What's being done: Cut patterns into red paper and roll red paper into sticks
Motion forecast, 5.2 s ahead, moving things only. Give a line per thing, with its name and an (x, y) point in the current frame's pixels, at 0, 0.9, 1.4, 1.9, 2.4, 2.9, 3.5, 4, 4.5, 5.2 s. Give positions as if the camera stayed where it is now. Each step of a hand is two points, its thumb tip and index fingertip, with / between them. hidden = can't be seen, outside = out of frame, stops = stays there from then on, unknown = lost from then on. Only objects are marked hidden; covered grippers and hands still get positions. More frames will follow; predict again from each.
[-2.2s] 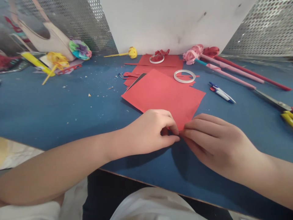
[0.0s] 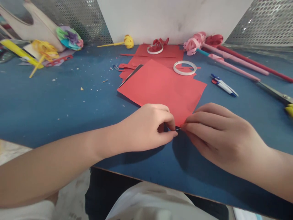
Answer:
red paper sheet: (163, 89) (162, 88) (162, 87) (162, 87) (163, 87) (163, 87) (163, 87) (163, 86) (163, 86) (157, 109)
left hand: (174, 133)/(171, 134) (176, 133)/(172, 135) (183, 121)/(168, 126) (181, 126)/(167, 128) (179, 131)/(169, 131) (179, 127)/(168, 128) (176, 129)/(171, 127) (177, 122)/(174, 125) (178, 121)/(177, 125) (177, 126)/(182, 118)
right hand: (187, 130)/(186, 135) (186, 128)/(186, 135) (189, 129)/(185, 132) (187, 129)/(186, 131) (186, 128)/(186, 134) (184, 130)/(186, 134) (184, 127)/(186, 132) (183, 126)/(183, 126) (183, 123)/(187, 124) (187, 125)/(189, 130)

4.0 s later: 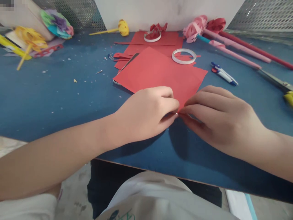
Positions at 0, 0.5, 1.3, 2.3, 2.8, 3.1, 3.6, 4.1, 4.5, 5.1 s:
red paper sheet: (161, 74) (161, 74) (155, 99) (146, 82) (144, 80) (144, 79) (141, 80) (142, 79) (142, 80) (140, 82)
left hand: (175, 112)/(172, 115) (176, 111)/(175, 115) (175, 116)/(180, 108) (178, 128)/(186, 101) (177, 121)/(186, 100) (174, 116)/(183, 107) (170, 115)/(170, 118) (169, 116)/(169, 121) (170, 116)/(169, 120) (170, 120)/(170, 122)
right hand: (181, 116)/(181, 116) (182, 113)/(185, 114) (185, 114)/(187, 120) (184, 120)/(183, 124) (183, 118)/(180, 120) (185, 117)/(181, 119) (185, 114)/(182, 119) (182, 116)/(183, 120) stops

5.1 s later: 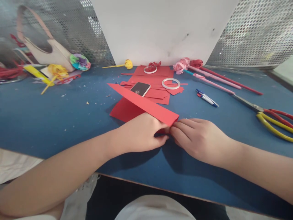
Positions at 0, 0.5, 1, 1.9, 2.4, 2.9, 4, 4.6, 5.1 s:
red paper sheet: (141, 106) (141, 105) (139, 108) (136, 102) (137, 106) (136, 101) (144, 104) (143, 111) (144, 110)
left hand: (165, 137)/(166, 138) (164, 135)/(164, 138) (163, 128)/(162, 128) (159, 120)/(156, 123) (162, 126)/(160, 130) (162, 129)/(160, 130) (165, 135)/(166, 135) (167, 136)/(161, 139) (168, 136)/(163, 139)
right hand: (173, 135)/(176, 137) (175, 133)/(176, 139) (175, 131)/(174, 136) (206, 90)/(201, 98) unknown

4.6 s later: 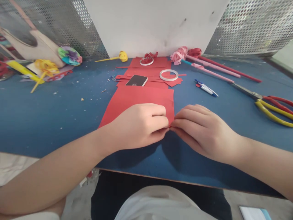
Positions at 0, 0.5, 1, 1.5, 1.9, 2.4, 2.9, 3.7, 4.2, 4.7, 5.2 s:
red paper sheet: (141, 104) (142, 103) (142, 102) (141, 103) (143, 103) (144, 103) (143, 102) (145, 103) (146, 102) (147, 102) (148, 102)
left hand: (167, 128)/(161, 132) (168, 128)/(163, 131) (168, 128)/(164, 130) (168, 130)/(166, 131) (170, 131)/(166, 133) (171, 130)/(171, 129) (171, 132)/(169, 130) (170, 133)/(165, 134) (169, 130)/(162, 133) (169, 131)/(162, 136) (170, 129)/(164, 133)
right hand: (174, 129)/(171, 129) (179, 128)/(173, 129) (181, 128)/(175, 130) (177, 129)/(175, 129) (178, 130)/(175, 132) (179, 131)/(176, 128) (180, 131)/(175, 129) stops

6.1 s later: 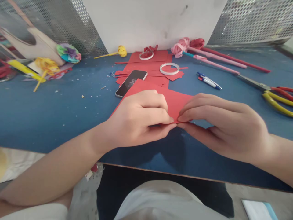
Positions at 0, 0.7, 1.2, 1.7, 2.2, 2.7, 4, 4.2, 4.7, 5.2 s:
left hand: (175, 125)/(169, 130) (173, 125)/(169, 130) (176, 131)/(170, 132) (173, 126)/(171, 129) (172, 127)/(170, 131) (174, 125)/(174, 128) (169, 124)/(166, 127) (170, 126)/(168, 128) (168, 124)/(170, 124) (170, 127)/(166, 128)
right hand: (182, 124)/(182, 126) (182, 125)/(182, 126) (185, 128)/(184, 130) (181, 128)/(180, 129) (184, 126)/(182, 129) (182, 125)/(182, 129) (180, 126)/(180, 128) (180, 127)/(180, 129) (182, 127)/(181, 127) (180, 129)/(179, 129)

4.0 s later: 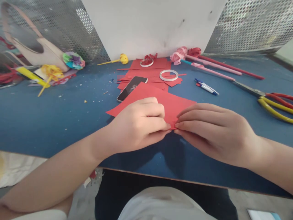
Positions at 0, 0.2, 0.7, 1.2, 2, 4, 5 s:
red paper sheet: (156, 103) (157, 103) (157, 103) (157, 104) (156, 104) (156, 112) (155, 116)
right hand: (179, 131)/(179, 133) (179, 132)/(180, 133) (181, 132)/(180, 132) (179, 134)/(179, 134) (180, 133)/(177, 134) (179, 132)/(175, 134) (180, 129)/(175, 138)

